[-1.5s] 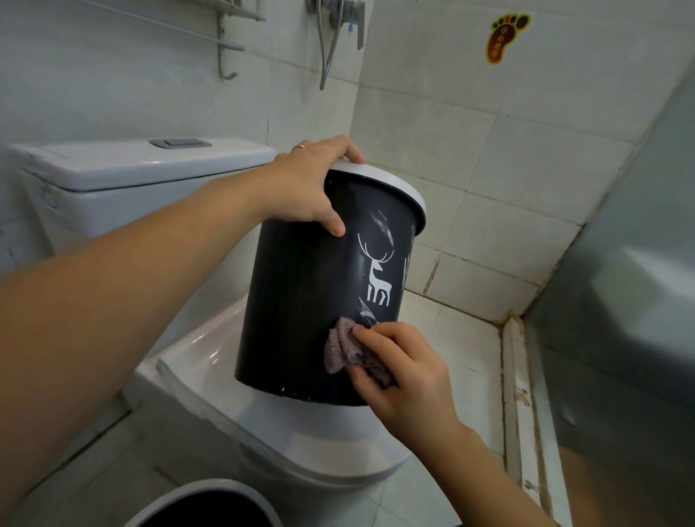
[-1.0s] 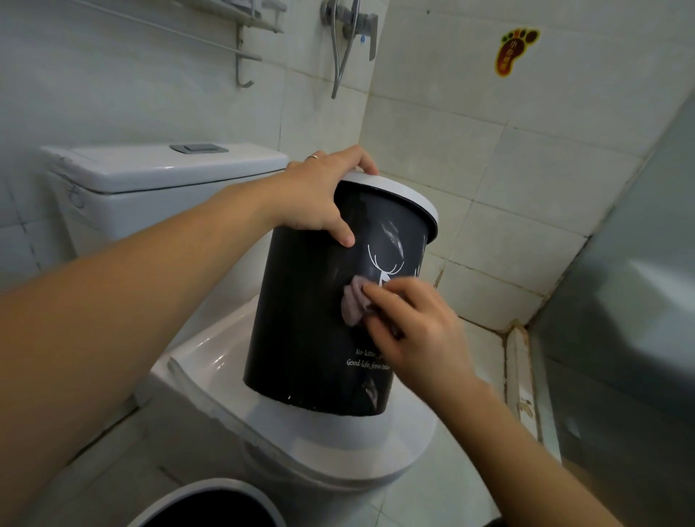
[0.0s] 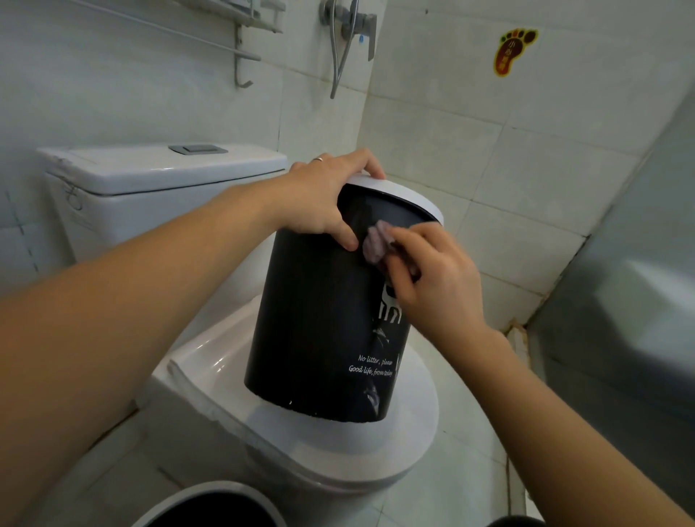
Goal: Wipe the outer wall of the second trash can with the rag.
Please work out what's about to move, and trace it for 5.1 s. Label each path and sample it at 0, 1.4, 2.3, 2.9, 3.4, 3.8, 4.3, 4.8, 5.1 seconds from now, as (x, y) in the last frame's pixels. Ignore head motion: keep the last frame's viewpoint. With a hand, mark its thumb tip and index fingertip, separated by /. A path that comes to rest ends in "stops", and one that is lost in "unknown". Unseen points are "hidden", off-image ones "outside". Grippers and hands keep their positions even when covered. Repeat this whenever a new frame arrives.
pinkish-purple rag: (381, 243) (404, 226) (383, 242) (379, 253) (373, 280) (359, 343) (339, 384) (351, 392) (388, 329)
left hand: (360, 246)/(381, 177) (372, 247)/(408, 181) (358, 244)/(392, 179) (359, 237)/(389, 174) (353, 234)/(382, 171) stops
right hand: (393, 250)/(388, 229) (410, 234)/(409, 210) (398, 251)/(391, 224) (396, 261)/(389, 243) (389, 286)/(381, 269) (377, 343)/(365, 330) (355, 380)/(345, 373) (366, 398)/(355, 382) (398, 335)/(395, 319)

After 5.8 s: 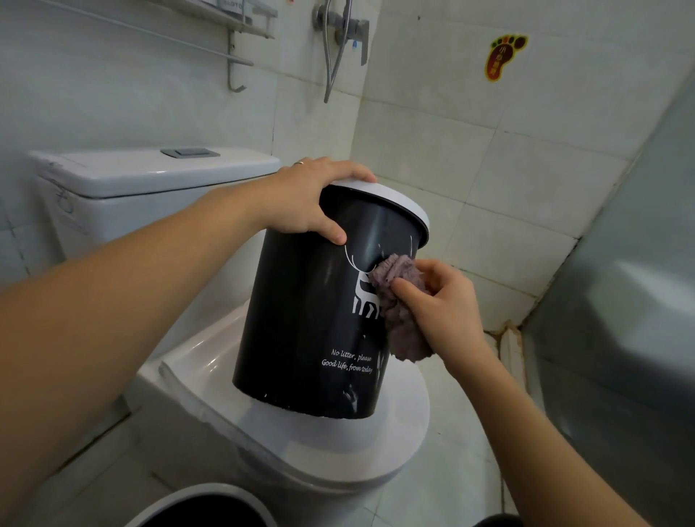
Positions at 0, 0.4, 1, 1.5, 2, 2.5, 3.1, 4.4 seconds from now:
pinkish-purple rag: (400, 302) (414, 252) (384, 272) (398, 235) (393, 232) (348, 307) (339, 356) (360, 361)
left hand: (344, 239)/(374, 177) (350, 240)/(381, 178) (347, 238)/(375, 176) (343, 238)/(369, 181) (360, 245)/(391, 185) (347, 235)/(372, 178) (338, 230)/(362, 175) (351, 234)/(367, 170)
right hand: (393, 278)/(403, 261) (405, 259)/(414, 243) (372, 287)/(378, 261) (392, 251)/(399, 224) (391, 248)/(402, 220) (366, 317)/(352, 300) (355, 362)/(341, 347) (370, 371)/(363, 354)

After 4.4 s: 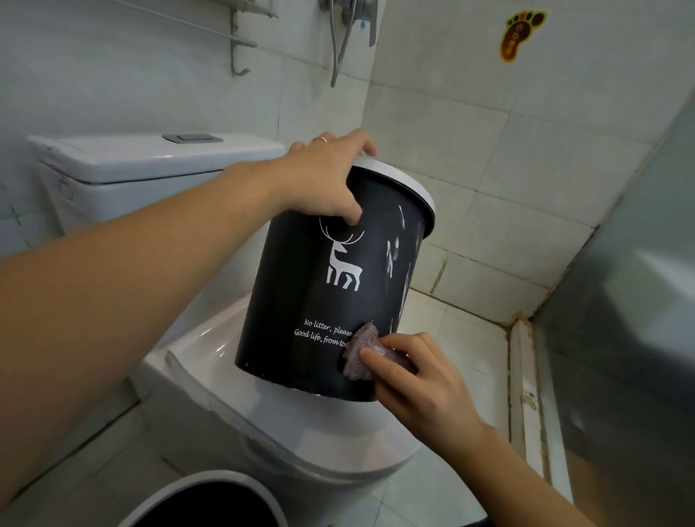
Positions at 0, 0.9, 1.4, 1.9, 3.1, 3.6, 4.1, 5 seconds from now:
pinkish-purple rag: (366, 352) (368, 290) (366, 279) (367, 262) (395, 214) (395, 215) (385, 225) (382, 228)
left hand: (357, 220)/(374, 152) (362, 234)/(390, 163) (356, 231)/(387, 163) (355, 222)/(388, 163) (352, 221)/(387, 165) (350, 222)/(389, 166) (357, 225)/(389, 167) (364, 225)/(398, 162)
right hand: (376, 363)/(369, 345) (384, 302)/(373, 284) (386, 290)/(370, 272) (391, 272)/(376, 257) (410, 227)/(406, 204) (412, 227)/(407, 207) (403, 238)/(396, 220) (393, 246)/(394, 218)

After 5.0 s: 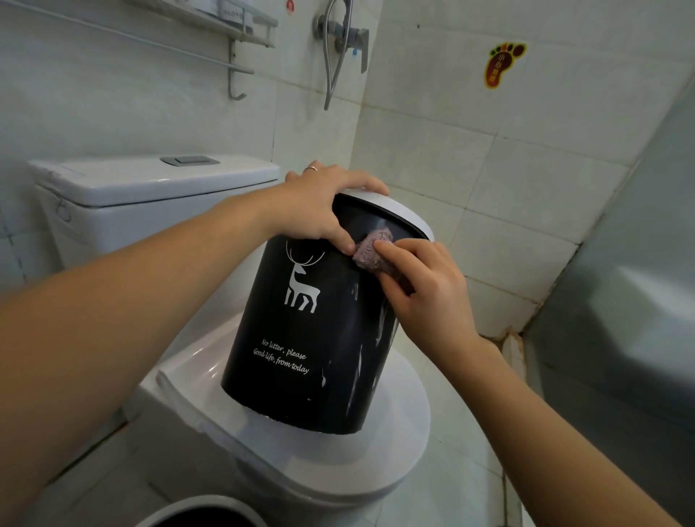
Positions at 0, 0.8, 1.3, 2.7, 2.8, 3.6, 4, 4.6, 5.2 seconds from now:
pinkish-purple rag: (374, 251) (368, 258) (359, 305) (359, 378) (356, 379) (342, 384) (349, 326) (356, 269) (362, 245)
left hand: (356, 248)/(389, 189) (358, 247)/(389, 187) (353, 247)/(383, 186) (367, 248)/(375, 187) (373, 257)/(385, 189) (358, 257)/(385, 190) (357, 260)/(385, 193) (351, 248)/(385, 192) (354, 231)/(389, 188)
right hand: (385, 268)/(385, 242) (387, 271)/(378, 254) (378, 316)/(366, 301) (373, 388)/(364, 371) (372, 388)/(363, 371) (357, 394)/(345, 380) (368, 335)/(355, 319) (376, 283)/(364, 265) (380, 261)/(372, 238)

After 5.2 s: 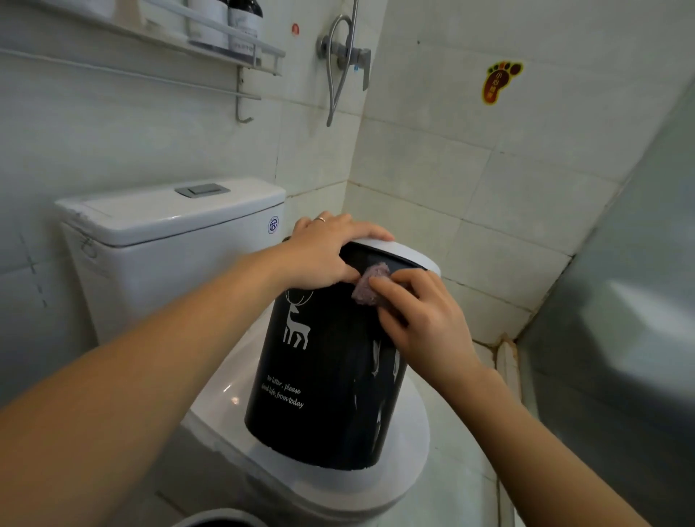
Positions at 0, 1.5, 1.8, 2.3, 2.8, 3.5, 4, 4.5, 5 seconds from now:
black trash can with deer print: (333, 354) (335, 345) (337, 344) (335, 339) (332, 334) (332, 333) (331, 329) (335, 330) (345, 329)
pinkish-purple rag: (370, 285) (382, 295) (363, 358) (359, 379) (355, 388) (377, 335) (358, 366) stops
left hand: (363, 270)/(395, 231) (361, 281)/(389, 231) (358, 283)/(385, 231) (356, 278)/(381, 228) (352, 276)/(377, 225) (349, 279)/(375, 226) (351, 276)/(367, 226) (374, 281)/(380, 225) (373, 281)/(386, 226)
right hand: (386, 300)/(379, 279) (394, 312)/(392, 290) (378, 370)/(369, 353) (374, 390)/(363, 373) (371, 397)/(358, 382) (387, 351)/(384, 331) (373, 377)/(363, 360) (369, 379)/(371, 352) (388, 385)/(372, 356)

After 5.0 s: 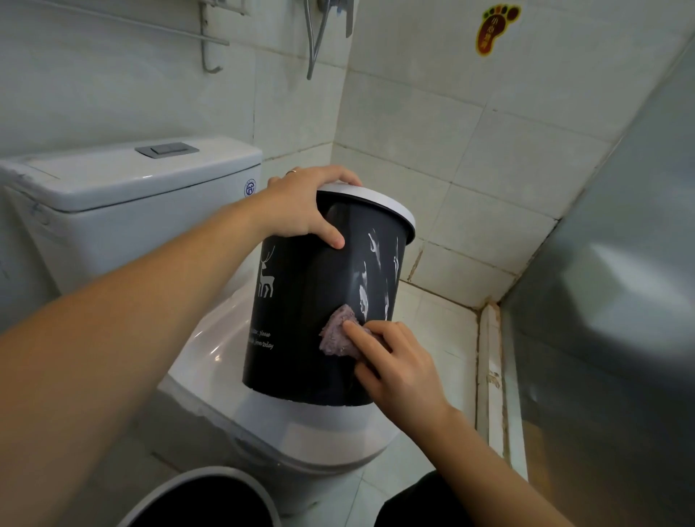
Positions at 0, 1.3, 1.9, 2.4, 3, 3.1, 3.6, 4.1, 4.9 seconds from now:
pinkish-purple rag: (340, 334) (351, 354) (352, 318) (355, 296) (356, 267) (353, 275) (363, 255) (374, 246) (374, 261)
left hand: (350, 246)/(365, 187) (345, 248)/(363, 191) (347, 251)/(366, 192) (352, 251)/(368, 193) (352, 252)/(372, 195) (350, 251)/(372, 194) (349, 253)/(372, 196) (352, 255)/(377, 197) (336, 250)/(384, 190)
right hand: (367, 350)/(351, 322) (365, 365)/(344, 343) (356, 333)/(354, 304) (362, 310)/(360, 285) (368, 285)/(363, 257) (369, 292)/(360, 266) (378, 273)/(369, 246) (389, 265)/(381, 237) (376, 275)/(384, 254)

